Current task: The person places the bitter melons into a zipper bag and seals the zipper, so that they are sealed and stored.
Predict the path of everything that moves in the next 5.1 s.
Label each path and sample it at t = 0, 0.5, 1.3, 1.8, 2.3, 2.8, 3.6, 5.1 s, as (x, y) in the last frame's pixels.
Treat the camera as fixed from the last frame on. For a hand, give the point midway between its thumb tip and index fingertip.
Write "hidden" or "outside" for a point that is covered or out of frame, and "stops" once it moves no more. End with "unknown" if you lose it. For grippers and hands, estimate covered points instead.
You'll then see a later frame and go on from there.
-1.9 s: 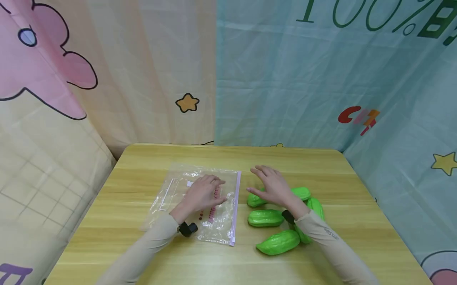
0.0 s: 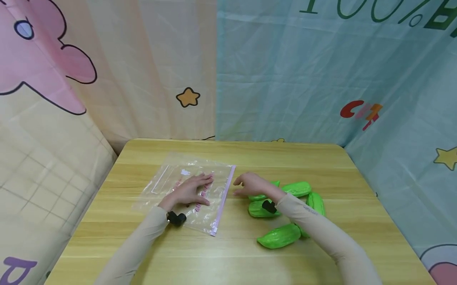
right hand: (231, 190) (227, 191) (225, 194) (225, 200) (224, 201) (225, 203) (222, 195) (220, 195)

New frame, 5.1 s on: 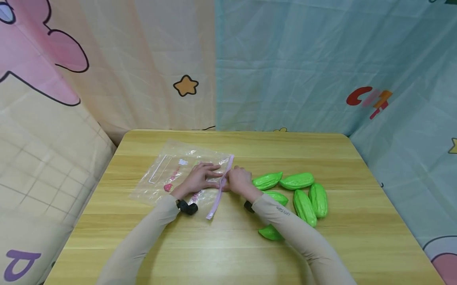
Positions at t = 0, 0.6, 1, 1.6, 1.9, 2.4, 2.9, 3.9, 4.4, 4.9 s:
left hand: (219, 182) (214, 182) (211, 177) (205, 171) (204, 168) (202, 164) (203, 164) (209, 166) stops
right hand: (221, 186) (222, 187) (222, 188) (223, 188) (224, 189) (225, 189) (230, 191) (230, 187) (233, 180) (246, 178)

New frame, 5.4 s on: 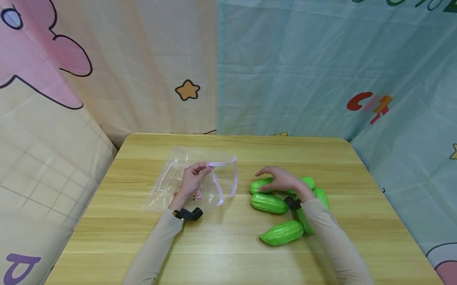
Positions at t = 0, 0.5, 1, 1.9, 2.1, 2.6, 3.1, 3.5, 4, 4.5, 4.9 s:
green bitter melon: (266, 185) (266, 185) (265, 185) (265, 186) (265, 186) (264, 183) (261, 179) (259, 174) (256, 172) (252, 173) (248, 172)
right hand: (256, 184) (262, 184) (262, 185) (262, 187) (262, 187) (260, 184) (258, 180) (256, 176) (253, 172) (249, 172) (247, 170)

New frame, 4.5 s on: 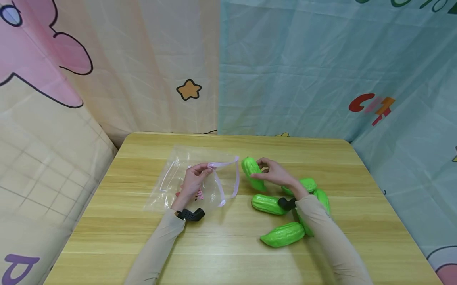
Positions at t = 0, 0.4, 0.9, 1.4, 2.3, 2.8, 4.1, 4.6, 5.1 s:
green bitter melon: (253, 173) (249, 173) (244, 175) (239, 178) (233, 182) (231, 184) (228, 186) (227, 187) (221, 186)
right hand: (251, 173) (248, 170) (243, 173) (239, 174) (231, 181) (231, 183) stops

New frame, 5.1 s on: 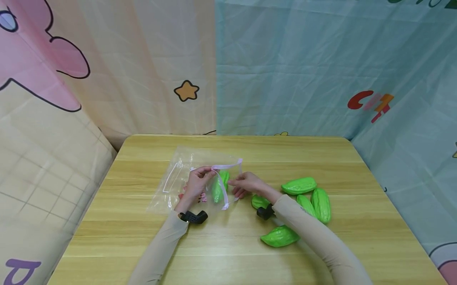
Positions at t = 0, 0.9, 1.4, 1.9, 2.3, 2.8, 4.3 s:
right hand: (229, 186) (248, 185) (261, 194) (264, 201) stops

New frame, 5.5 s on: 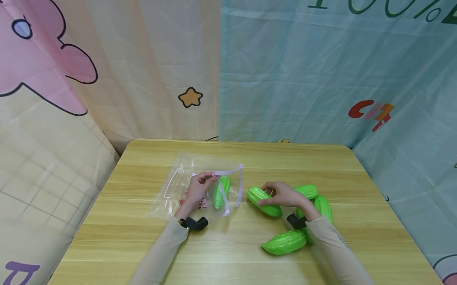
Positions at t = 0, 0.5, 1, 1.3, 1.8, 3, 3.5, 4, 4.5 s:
green bitter melon: (264, 202) (261, 198) (256, 196) (253, 195) (248, 194) (244, 188) (243, 185) (239, 189) (238, 192)
right hand: (259, 199) (256, 195) (253, 192) (251, 189) (248, 189) (247, 183) (247, 181) (244, 185) (240, 188)

